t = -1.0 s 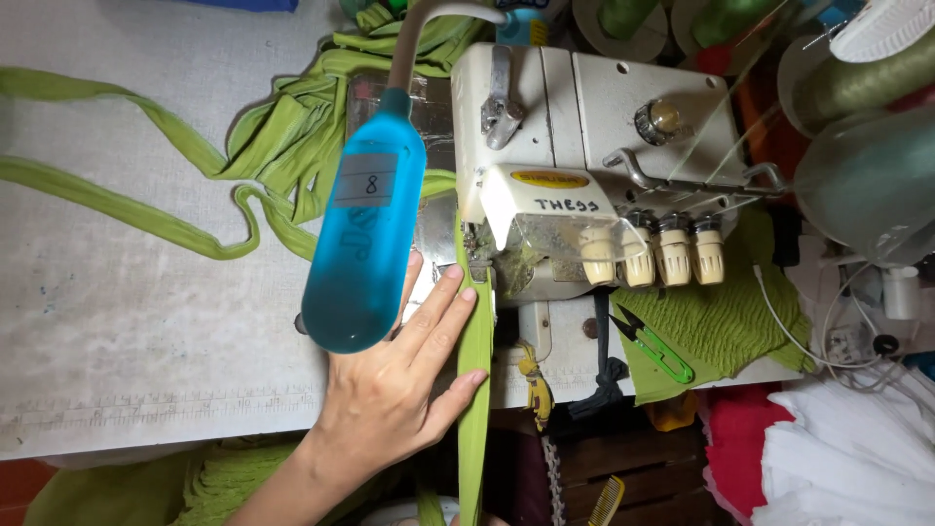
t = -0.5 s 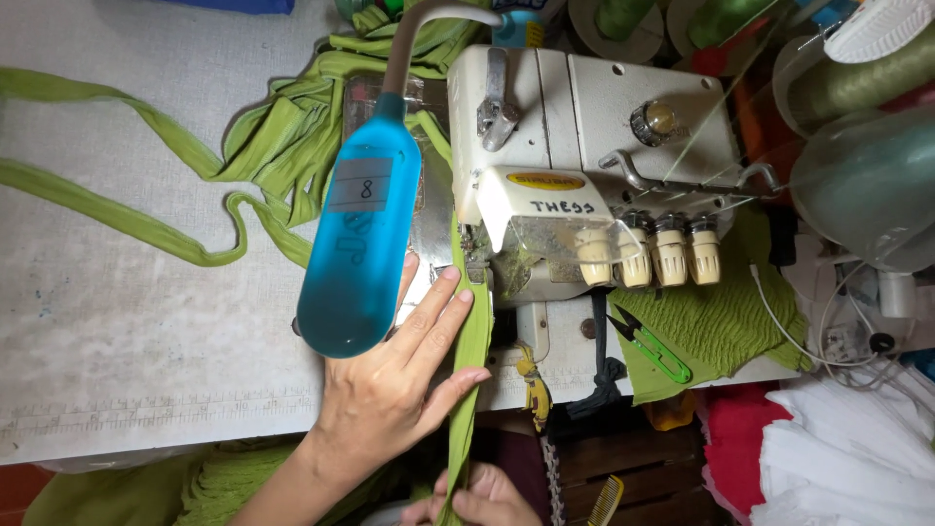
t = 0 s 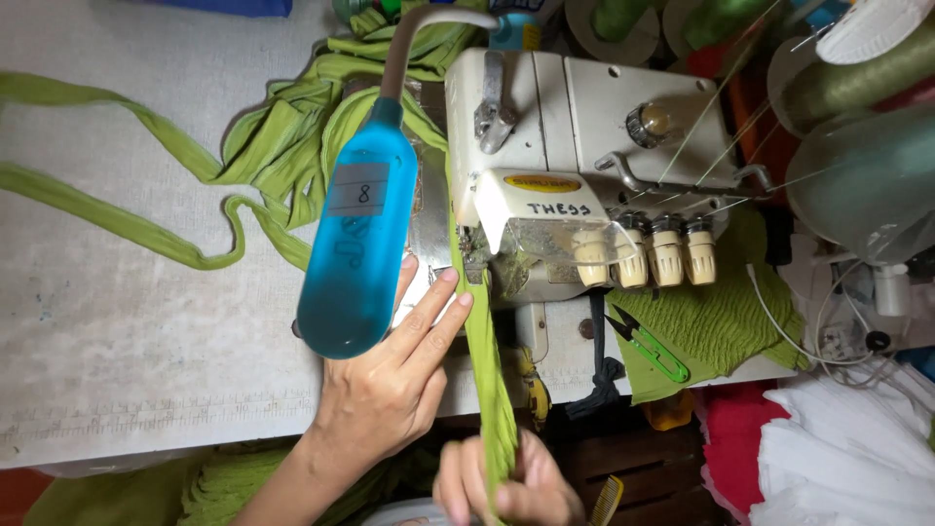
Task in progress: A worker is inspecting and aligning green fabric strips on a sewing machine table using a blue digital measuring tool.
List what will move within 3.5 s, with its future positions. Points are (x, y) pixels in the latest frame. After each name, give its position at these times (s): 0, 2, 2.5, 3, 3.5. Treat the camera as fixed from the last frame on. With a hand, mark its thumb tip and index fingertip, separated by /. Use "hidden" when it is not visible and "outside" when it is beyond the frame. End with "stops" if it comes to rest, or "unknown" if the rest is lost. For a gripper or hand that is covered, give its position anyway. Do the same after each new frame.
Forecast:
green fabric strip: (482, 336) (472, 364) (475, 366) (473, 357) (481, 330)
left hand: (425, 352)/(470, 301) (419, 356)/(467, 326) (414, 364)/(470, 328) (414, 363)/(476, 332) (444, 368)/(485, 341)

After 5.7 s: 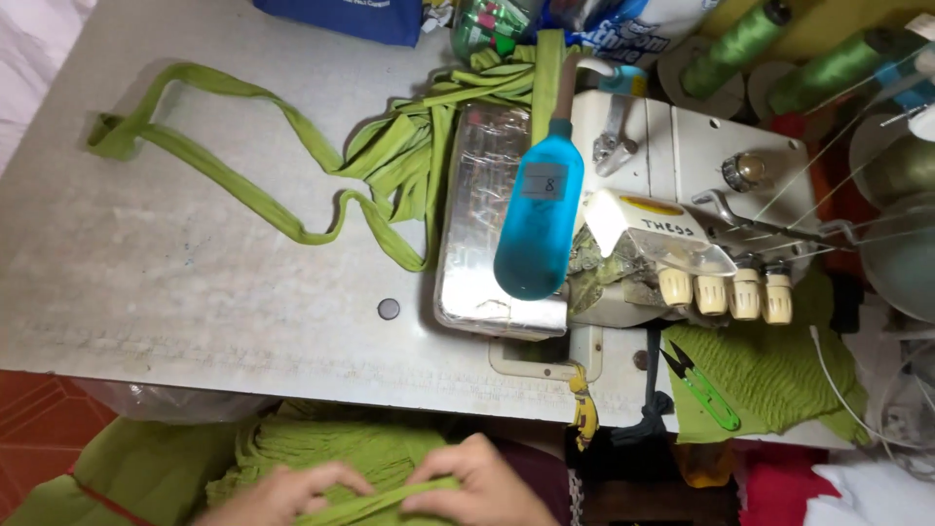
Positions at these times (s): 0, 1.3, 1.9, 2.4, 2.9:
green fabric strip: (380, 503) (522, 363) (526, 358) (527, 400) (513, 417)
right hand: (402, 501)/(402, 502) (526, 453)/(520, 429) (534, 421)/(529, 400) (534, 456)/(539, 430) (491, 512)/(478, 500)

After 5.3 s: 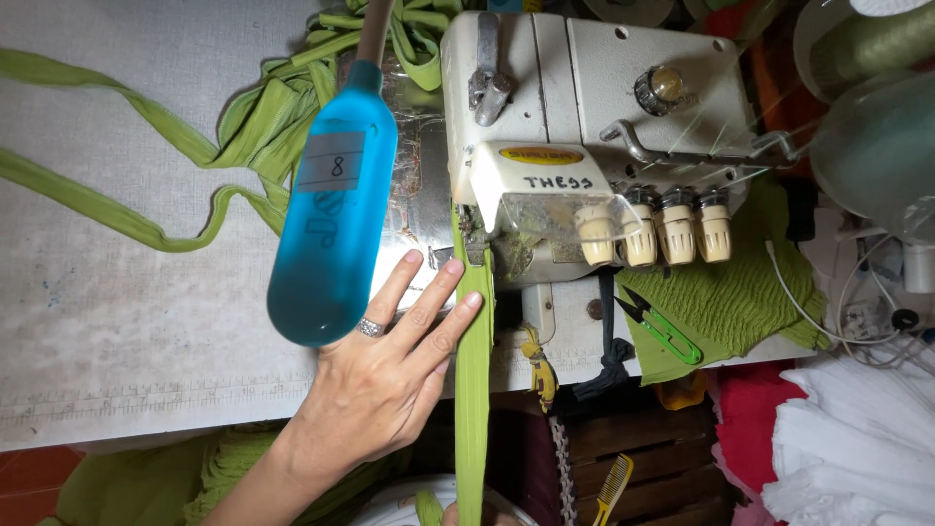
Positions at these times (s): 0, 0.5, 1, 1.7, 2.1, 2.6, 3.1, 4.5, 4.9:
green fabric strip: (472, 365) (472, 366) (473, 361) (475, 328) (471, 297) (471, 271) (441, 161) hidden hidden
green fabric strip: hidden hidden hidden hidden hidden hidden hidden (258, 384) (466, 385)
left hand: (441, 353)/(476, 297) (437, 355)/(471, 298) (431, 357)/(469, 302) (425, 365)/(476, 306) (451, 373)/(478, 312) (439, 343)/(477, 294) (471, 417)/(505, 369) (143, 377)/(125, 354) (443, 327)/(456, 308)

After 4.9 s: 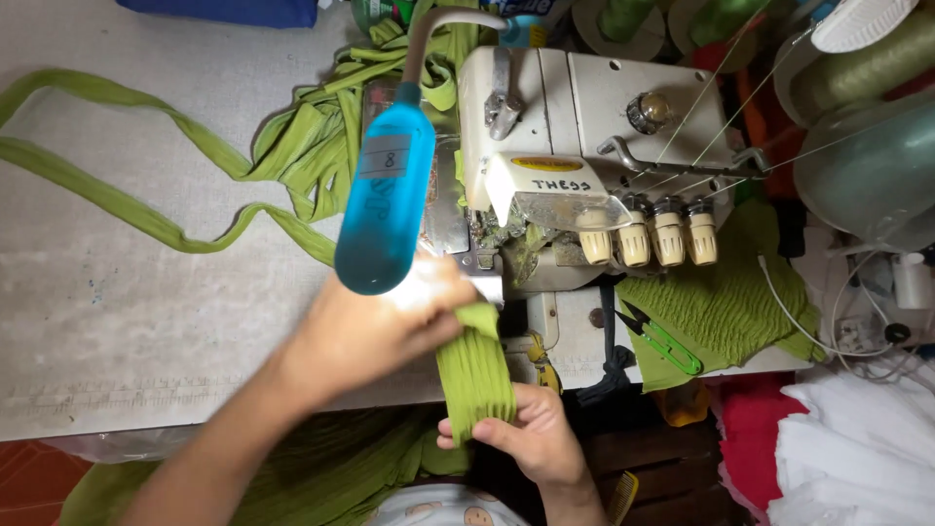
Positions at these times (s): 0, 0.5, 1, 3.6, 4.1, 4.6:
green fabric strip: (475, 373) (484, 349) (483, 375) (479, 364) stops
left hand: (455, 317)/(467, 298) (427, 333)/(429, 274) (440, 291)/(436, 282) (438, 355)/(488, 298) (433, 357)/(482, 297) (429, 362)/(483, 303)
right hand: (471, 429)/(458, 419) (545, 442)/(527, 422) (527, 455)/(504, 431) unknown

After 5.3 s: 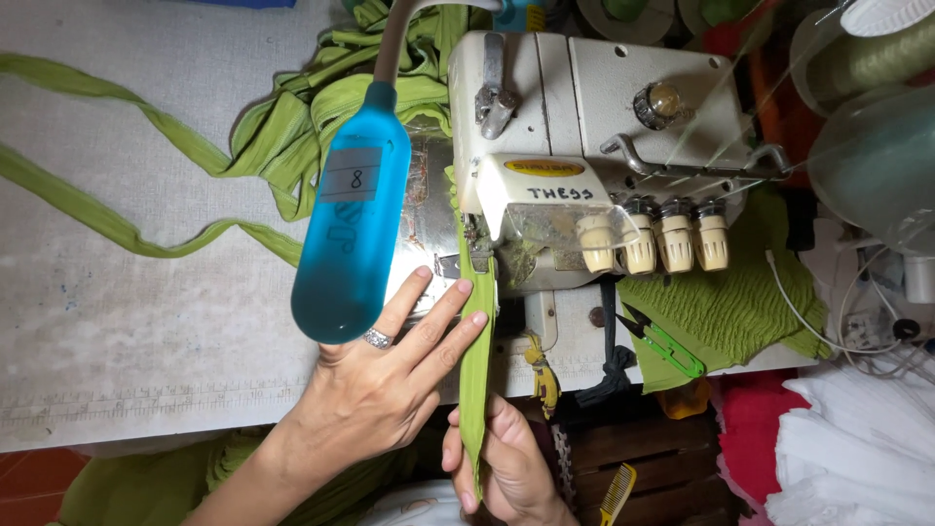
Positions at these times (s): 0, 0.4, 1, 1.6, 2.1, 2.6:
green fabric strip: (475, 336) (482, 312) (479, 289) (357, 103) stops
left hand: (422, 366)/(478, 314) (437, 368)/(481, 308) (433, 365)/(473, 312) (475, 406)/(487, 368) (332, 497)/(303, 509) unknown
right hand: (467, 422)/(454, 418) (478, 389)/(456, 374) (480, 334)/(473, 356) (488, 379)/(475, 380) (350, 493)/(348, 483) (438, 449)/(436, 452)

